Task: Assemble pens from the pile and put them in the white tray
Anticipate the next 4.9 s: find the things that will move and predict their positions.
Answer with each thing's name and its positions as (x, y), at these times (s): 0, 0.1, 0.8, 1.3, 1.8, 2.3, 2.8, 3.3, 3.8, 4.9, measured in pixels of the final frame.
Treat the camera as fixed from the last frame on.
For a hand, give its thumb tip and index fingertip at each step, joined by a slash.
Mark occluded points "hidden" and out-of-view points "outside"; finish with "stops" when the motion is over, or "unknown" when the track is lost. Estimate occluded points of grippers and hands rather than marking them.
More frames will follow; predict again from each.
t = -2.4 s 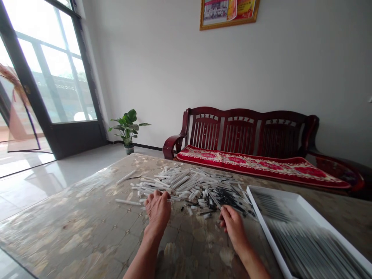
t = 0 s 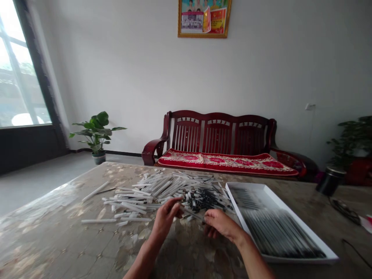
translucent white pen: (194, 214) (195, 207) (297, 221) (288, 216) hidden hidden hidden hidden hidden hidden
translucent white pen barrel: hidden hidden hidden hidden hidden (171, 196) (177, 200) (179, 204) stops
left hand: (179, 202)/(182, 200) (174, 199)/(178, 196) (175, 203)/(175, 199) (172, 203)/(175, 201) (165, 203)/(169, 199) (159, 199)/(162, 196) (174, 194)/(180, 201) (179, 198)/(179, 201) (182, 200)/(179, 202) (183, 200)/(180, 203)
right hand: (202, 218)/(203, 224) (204, 217)/(204, 222) (304, 232)/(304, 240) (293, 224)/(291, 229) (189, 191)/(186, 191) (177, 191)/(174, 194) (180, 199)/(173, 198) (223, 203)/(219, 201) (221, 205)/(219, 206) (201, 209)/(197, 210)

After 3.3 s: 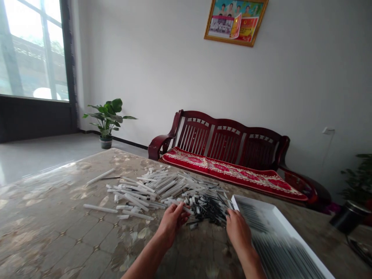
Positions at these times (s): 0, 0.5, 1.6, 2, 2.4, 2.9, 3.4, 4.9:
translucent white pen barrel: (184, 208) (184, 207) (182, 208) (173, 200) (179, 204) (183, 207) (186, 209) (191, 212)
thin black pen refill: hidden hidden (198, 220) (200, 218) (195, 222) (201, 214) (198, 211) hidden
left hand: (185, 202)/(184, 205) (187, 204)/(184, 205) (189, 205)/(185, 207) (176, 199)/(175, 200) (182, 204)/(181, 204) (185, 206)/(183, 207) (189, 208)/(186, 208) (195, 210)/(189, 211)
right hand: (228, 217)/(224, 213) (227, 218)/(224, 219) (207, 219)/(202, 219) (208, 216)/(204, 213) (205, 220)/(201, 219) (205, 210)/(203, 210) (202, 212)/(201, 211) (204, 211)/(201, 224)

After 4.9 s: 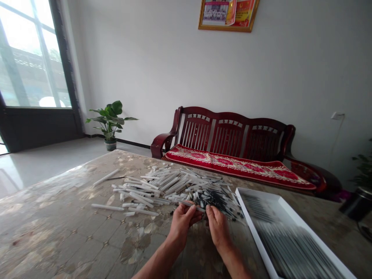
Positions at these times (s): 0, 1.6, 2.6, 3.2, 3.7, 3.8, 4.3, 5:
translucent white pen barrel: (194, 207) (193, 204) hidden (190, 203) (189, 201) (191, 201) (198, 205) (202, 210)
right hand: (207, 205)/(205, 217) (204, 205)/(202, 218) (204, 210)/(202, 212) (203, 211)/(201, 214) (209, 210)/(208, 201) (203, 212)/(202, 206) (210, 206)/(210, 206) (213, 207)/(209, 206)

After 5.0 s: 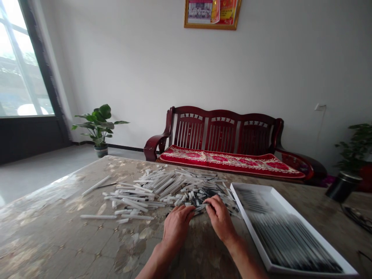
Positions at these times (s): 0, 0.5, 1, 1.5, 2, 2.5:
translucent white pen barrel: (198, 208) (199, 209) (201, 212) (189, 201) (217, 211) (315, 231)
left hand: (191, 212)/(195, 209) (192, 213)/(196, 210) (195, 214)/(198, 214) (190, 202)/(194, 203) (195, 206)/(197, 202) (187, 204)/(186, 198)
right hand: (208, 204)/(204, 204) (209, 206)/(204, 207) (205, 210)/(208, 216) (197, 216)/(195, 219) (224, 225)/(221, 225) (339, 251)/(329, 249)

